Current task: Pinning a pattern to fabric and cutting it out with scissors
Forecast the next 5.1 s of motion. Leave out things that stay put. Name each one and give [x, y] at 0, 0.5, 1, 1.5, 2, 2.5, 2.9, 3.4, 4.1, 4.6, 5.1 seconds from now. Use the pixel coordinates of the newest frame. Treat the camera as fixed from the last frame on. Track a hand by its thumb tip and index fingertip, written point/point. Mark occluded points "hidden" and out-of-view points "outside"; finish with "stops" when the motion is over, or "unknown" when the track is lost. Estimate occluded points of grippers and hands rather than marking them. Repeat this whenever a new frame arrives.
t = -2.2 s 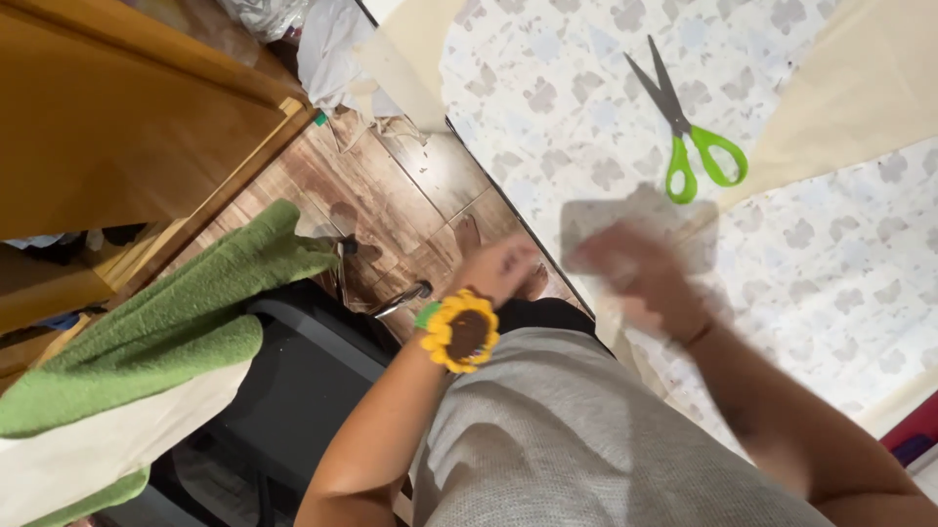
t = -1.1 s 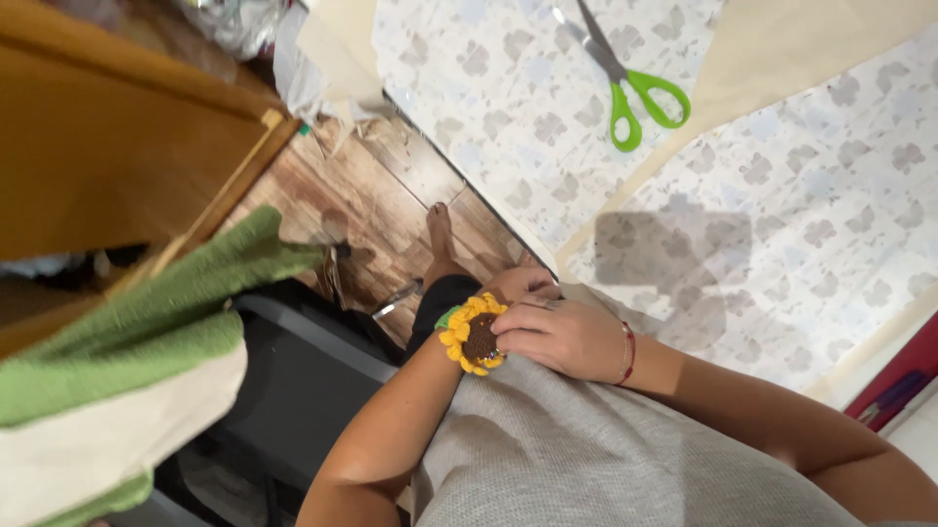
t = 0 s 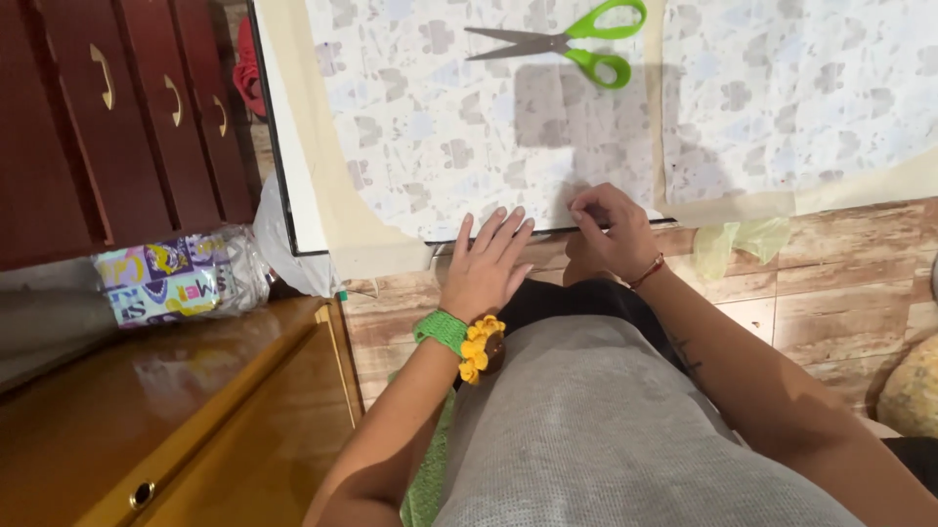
left hand: [531, 264]/[533, 222] [536, 262]/[535, 220] [535, 261]/[535, 220] [536, 260]/[535, 220] [538, 259]/[536, 224] [534, 257]/[540, 226] [530, 262]/[534, 234] [618, 286]/[617, 273] [705, 278]/[702, 271] [629, 283]/[626, 277] [494, 280]/[495, 275]
right hand: [570, 212]/[575, 206] [568, 215]/[566, 214] [563, 207]/[563, 205] [571, 222]/[567, 214] [555, 214]/[556, 208] [556, 214]/[555, 207] [567, 235]/[558, 222] [614, 330]/[601, 326] [817, 312]/[815, 312] [767, 309]/[750, 314] [541, 316]/[525, 308]

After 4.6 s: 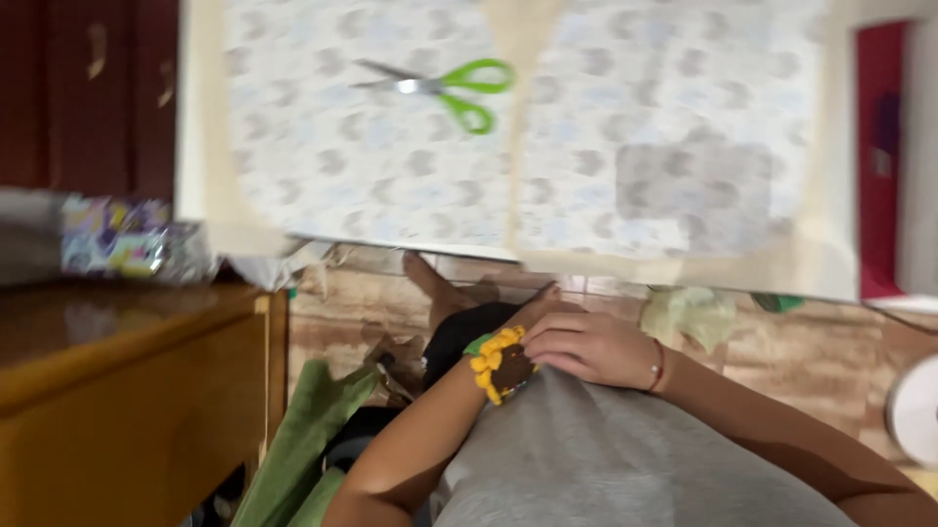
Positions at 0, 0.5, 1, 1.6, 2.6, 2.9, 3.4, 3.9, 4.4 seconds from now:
green-handled scissors: [437, 85] [437, 85] [437, 85] [437, 85] [389, 262] [380, 258] [318, 248] [311, 259] [311, 264]
left hand: [492, 325]/[494, 319] [368, 294]/[374, 291] [356, 246]/[365, 246] [339, 230]/[347, 232] [326, 252]/[335, 255] [341, 261]/[353, 260] [332, 258]/[344, 257] [293, 251]/[317, 259] [264, 246]/[274, 244]
right hand: [535, 354]/[523, 357] [315, 312]/[318, 306] [276, 285]/[264, 287] [404, 187]/[396, 157] [414, 280]/[412, 272] [408, 275]/[405, 278] [343, 267]/[349, 274] [330, 283]/[335, 280] [330, 288]/[333, 281]

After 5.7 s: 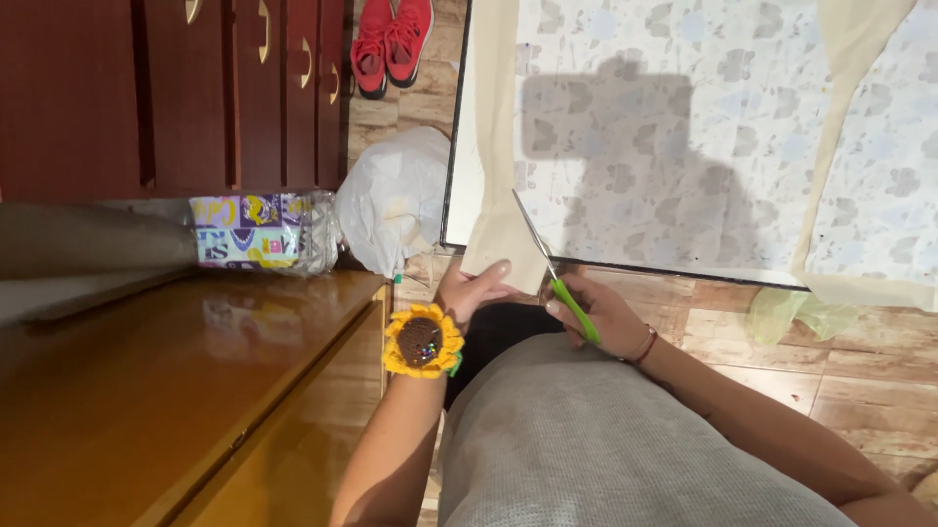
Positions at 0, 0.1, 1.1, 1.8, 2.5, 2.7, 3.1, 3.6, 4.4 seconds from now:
green-handled scissors: [554, 277] [554, 275] [528, 253] [520, 232] [516, 213] [514, 190] [512, 185] [512, 145] [515, 101]
beige fabric sheet: [854, 37] [854, 37] [500, 167] [493, 151] [493, 139] [494, 126] [491, 125] [488, 107] [490, 83]
left hand: [505, 259]/[504, 260] [485, 244]/[491, 248] [501, 204]/[494, 206] [498, 206]/[494, 208] [494, 208]/[490, 210] [499, 210]/[495, 213] [496, 210]/[494, 214] [489, 216]/[487, 217] [483, 219]/[481, 220]
right hand: [549, 305]/[546, 299] [548, 305]/[544, 300] [516, 275]/[513, 276] [500, 252]/[503, 256] [498, 231]/[499, 238] [494, 202]/[494, 201] [488, 201]/[488, 202] [490, 155]/[495, 169] [491, 108]/[497, 135]

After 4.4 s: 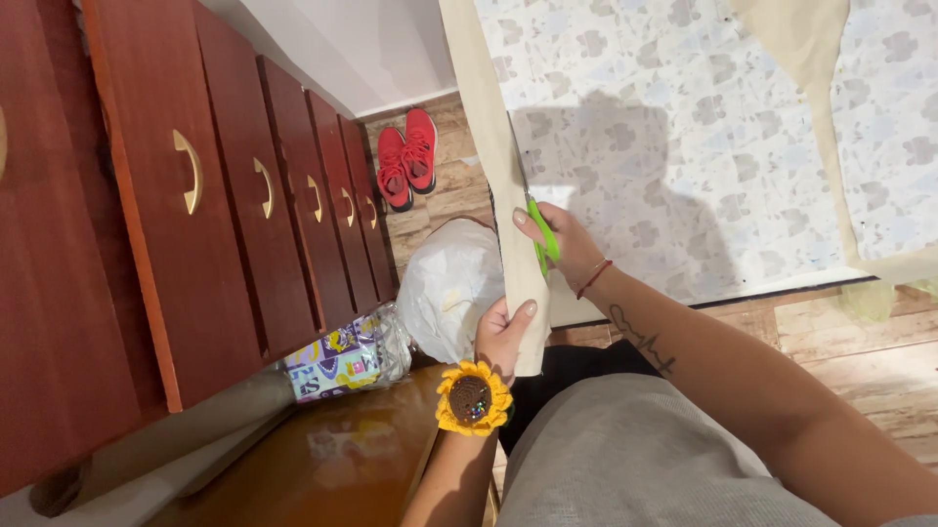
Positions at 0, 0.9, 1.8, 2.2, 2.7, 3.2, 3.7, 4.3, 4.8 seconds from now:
green-handled scissors: [531, 201] [524, 173] [517, 135] [510, 106] [506, 99] [499, 68] [492, 39] [481, 14] [480, 1]
beige fabric sheet: [509, 205] [505, 213] [507, 206] [504, 196] [500, 188] [499, 181] stops
left hand: [535, 303]/[533, 304] [532, 305]/[530, 303] [531, 309]/[528, 307] [531, 306]/[527, 305] [529, 315]/[530, 300] [531, 318]/[531, 302] [532, 321]/[532, 307] [533, 323]/[532, 310] [536, 328]/[535, 315]
right hand: [513, 214]/[525, 231] [509, 181]/[517, 199] [502, 146]/[512, 161] [491, 118]/[502, 133] [487, 111]/[496, 133] [479, 79]/[490, 105] [471, 44]/[480, 74] [458, 16]/[472, 52] [458, 3]/[467, 35]

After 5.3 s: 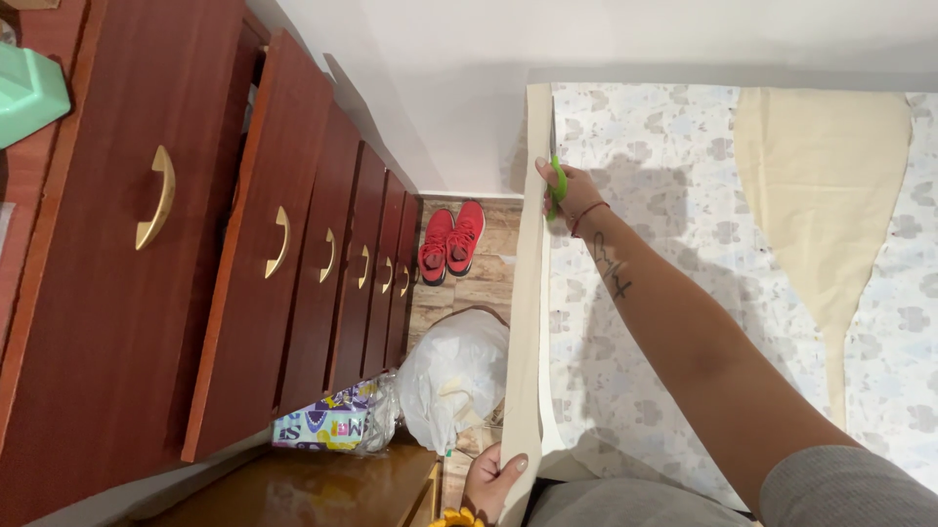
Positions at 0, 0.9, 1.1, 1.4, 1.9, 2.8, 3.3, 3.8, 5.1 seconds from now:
green-handled scissors: [554, 161] outside outside outside outside outside outside outside hidden
white printed fabric pattern: [725, 263] [725, 263] [725, 263] [725, 263] [725, 263] [747, 308] [749, 336] [653, 326] [684, 282]
beige fabric sheet: [528, 300] [510, 331] [857, 258] [857, 258] [857, 258] [868, 249] [906, 247] [819, 289] [876, 310]
left hand: [524, 458]/[527, 444] [467, 406]/[469, 396] [476, 392]/[467, 374] [503, 384]/[473, 360] [530, 398]/[511, 378] [556, 404]/[511, 396] [584, 462]/[563, 444] outside [587, 397]/[562, 409]
right hand: [535, 159]/[543, 181] outside outside outside outside outside unknown

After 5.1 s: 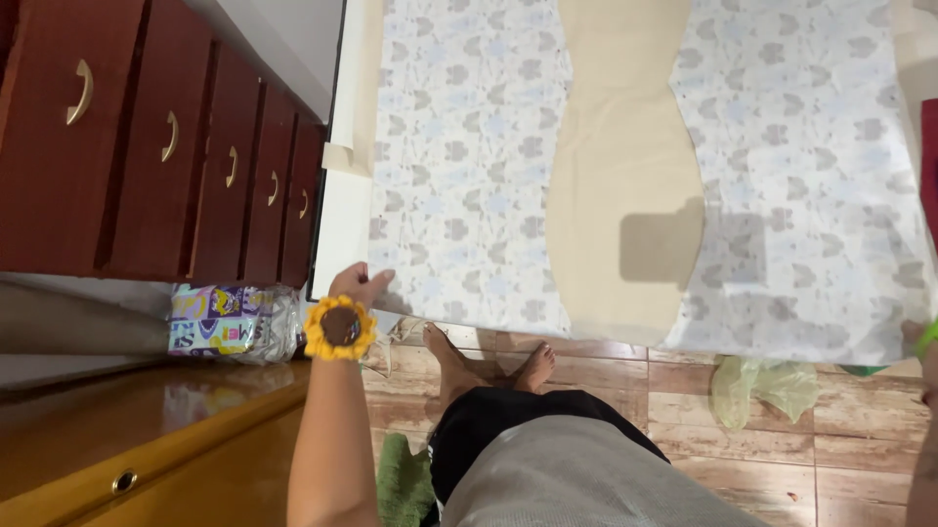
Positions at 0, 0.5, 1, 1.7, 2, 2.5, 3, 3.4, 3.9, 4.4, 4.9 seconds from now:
green-handled scissors: hidden hidden hidden [430, 368] [407, 353] [393, 316] [395, 319] [393, 291] [397, 288] [395, 265] [397, 246]
white printed fabric pattern: [491, 168] [491, 206] [471, 201] stops
beige fabric sheet: [623, 168] [628, 207] [625, 184] [392, 236] [387, 247] [384, 250] [384, 250] [383, 241] [387, 234] [385, 222] [386, 222]
left hand: [401, 280]/[381, 294] [409, 356]/[391, 370] [379, 295]/[347, 280] [403, 279]/[381, 274] [395, 286]/[377, 304] [388, 297]/[387, 306] [386, 299]/[390, 305] [385, 299]/[391, 306] [386, 300]/[390, 308] [382, 301]/[389, 307] [382, 308]/[389, 314]

